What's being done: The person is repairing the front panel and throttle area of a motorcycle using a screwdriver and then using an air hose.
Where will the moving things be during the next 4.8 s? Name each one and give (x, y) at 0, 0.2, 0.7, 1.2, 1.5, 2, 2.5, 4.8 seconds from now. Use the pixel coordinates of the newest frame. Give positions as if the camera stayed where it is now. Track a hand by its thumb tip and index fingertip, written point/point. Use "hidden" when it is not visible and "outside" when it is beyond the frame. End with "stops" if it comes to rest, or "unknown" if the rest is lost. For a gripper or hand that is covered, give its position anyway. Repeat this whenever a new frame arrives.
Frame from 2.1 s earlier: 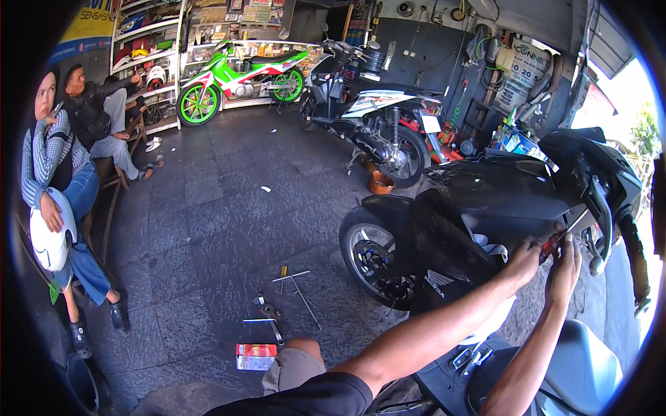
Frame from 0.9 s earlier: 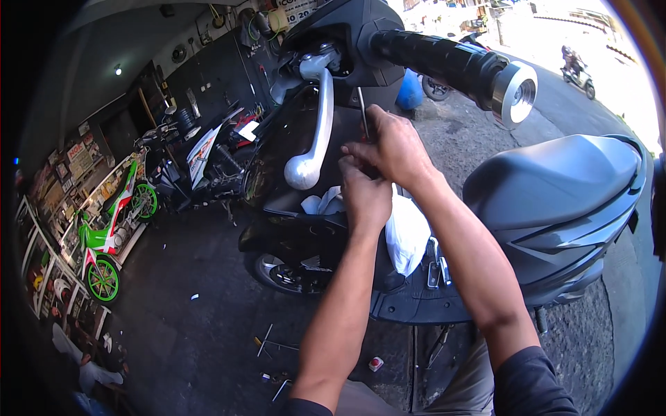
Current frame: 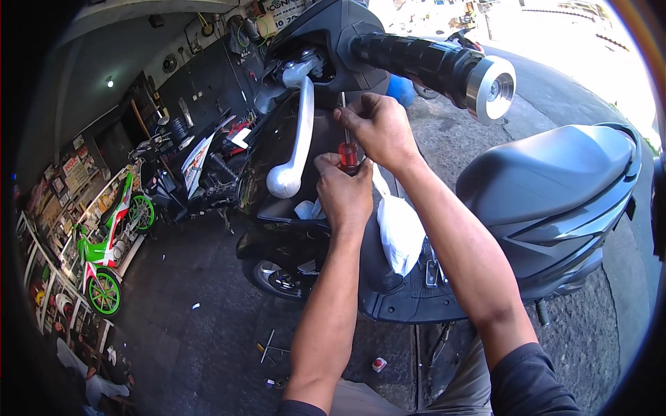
red-handled screwdriver: (348, 142) (346, 144) (348, 144) (341, 152) (353, 154) (371, 177) (463, 281) (508, 130)
left hand: (365, 158)/(345, 161) (364, 153)/(350, 157) (358, 152)/(353, 152) (344, 161)/(354, 166) (358, 162)/(368, 165) (374, 184)/(376, 191) (472, 276)/(466, 275) (541, 112)/(540, 120)
right hand: (342, 112)/(353, 116) (341, 99)/(347, 101) (353, 91)/(345, 96) (339, 94)/(335, 89) (425, 143)/(418, 148) (411, 299)/(411, 301) (483, 298)/(472, 284) (506, 129)/(507, 132)

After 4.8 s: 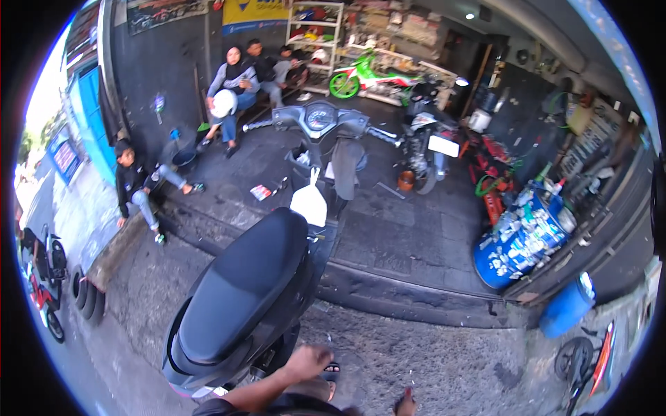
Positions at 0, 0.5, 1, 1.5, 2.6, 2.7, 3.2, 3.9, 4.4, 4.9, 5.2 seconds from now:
red-handled screwdriver: (408, 393) (408, 152) (405, 145) (414, 169) (332, 161) (333, 161) (334, 160) (333, 166) (331, 164) (328, 168) (326, 171)
left hand: (329, 360)/(326, 357) (344, 194)/(343, 197) (360, 105)/(355, 101) (362, 117)/(358, 107) (358, 138)/(359, 129) (358, 138)/(359, 129) (359, 135)/(358, 128) (358, 138)/(359, 130) (361, 129)/(359, 124) (349, 126)/(347, 121) (317, 148)/(316, 141)
right hand: (411, 391)/(406, 390) (409, 160)/(401, 159) (418, 135)/(401, 130) (417, 170)/(413, 160) (334, 170)/(330, 161) (335, 170)/(331, 161) (336, 168)/(329, 163) (334, 171)/(328, 168) (334, 169)/(329, 166) (328, 171)/(326, 163) (325, 169)/(320, 162)

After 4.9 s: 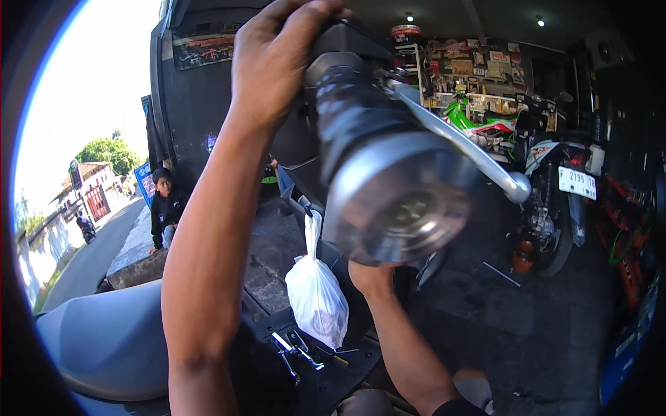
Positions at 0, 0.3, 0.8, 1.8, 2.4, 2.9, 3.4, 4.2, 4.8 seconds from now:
red-handled screwdriver: (356, 214) (355, 221) (355, 192) (355, 201) (348, 212) (338, 217) (348, 212) (356, 202) (356, 200)
left hand: (316, 8)/(325, 12) (301, 144)/(304, 130) (328, 151)/(338, 129) (351, 142)/(348, 129) (353, 134)/(350, 137) (348, 139)/(352, 133) (350, 137)/(354, 137) (353, 133)/(356, 142) (355, 135)/(359, 138)
right hand: (348, 219)/(352, 199) (345, 215)/(346, 200) (351, 209)/(354, 193) (339, 194)/(342, 188) (363, 210)/(330, 208) (360, 212)/(336, 210) (359, 215)/(336, 213) (366, 214)/(340, 210) (366, 220)/(346, 212)

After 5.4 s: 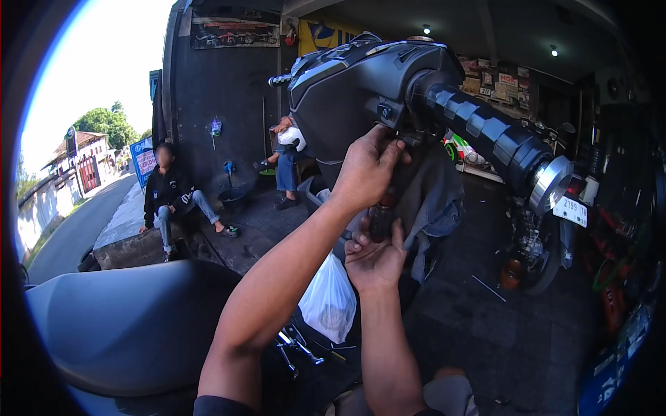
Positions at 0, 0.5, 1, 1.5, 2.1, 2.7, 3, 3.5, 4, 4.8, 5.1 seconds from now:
red-handled screwdriver: (386, 202) (384, 197) (388, 196) (383, 196) (386, 202) (383, 196) (385, 194) (386, 195) (395, 208) (396, 235) hidden
left hand: (397, 143)/(398, 139) (400, 143)/(397, 142) (398, 143)/(397, 141) (394, 141)/(394, 138) (397, 143)/(397, 143) (393, 135)/(400, 137) (387, 129)/(402, 133) (386, 132)/(391, 134) (393, 130)/(397, 129) (400, 125)/(406, 125) (400, 120)/(404, 123)
right hand: (393, 219)/(374, 213) (399, 224)/(380, 212) (391, 221)/(371, 215) (392, 220)/(375, 213) (389, 222)/(373, 216) (364, 214)/(382, 200) (368, 211)/(386, 197) (364, 219)/(386, 202) (375, 214)/(390, 194) (387, 231)/(395, 210) (341, 360)/(344, 350)

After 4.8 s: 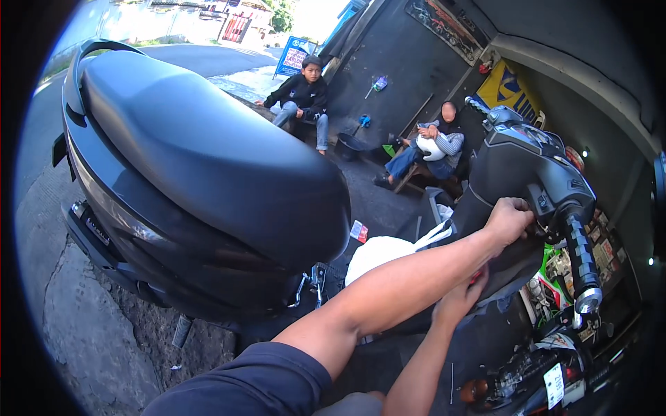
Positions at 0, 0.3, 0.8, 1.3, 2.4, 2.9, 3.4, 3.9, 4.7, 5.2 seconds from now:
red-handled screwdriver: (478, 276) hidden hidden hidden hidden hidden hidden (327, 310) stops
right hand: (468, 269)/(480, 262) (341, 325)/(348, 320) (303, 322)/(311, 313) (314, 318)/(322, 312) (533, 239)/(532, 230) (531, 242)/(536, 229) stops

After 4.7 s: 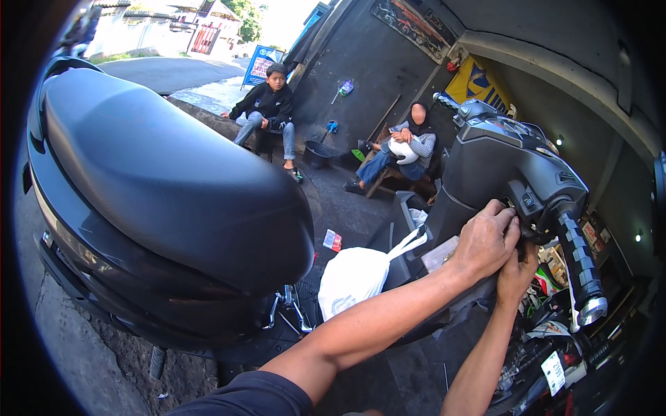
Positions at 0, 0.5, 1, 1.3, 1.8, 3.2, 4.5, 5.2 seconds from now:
left hand: (514, 220)/(512, 214) (515, 213)/(514, 216) (512, 210)/(512, 212) (513, 211)/(512, 215) (511, 211)/(511, 212) (520, 212)/(519, 216) (507, 208)/(506, 212) (511, 213)/(510, 217)

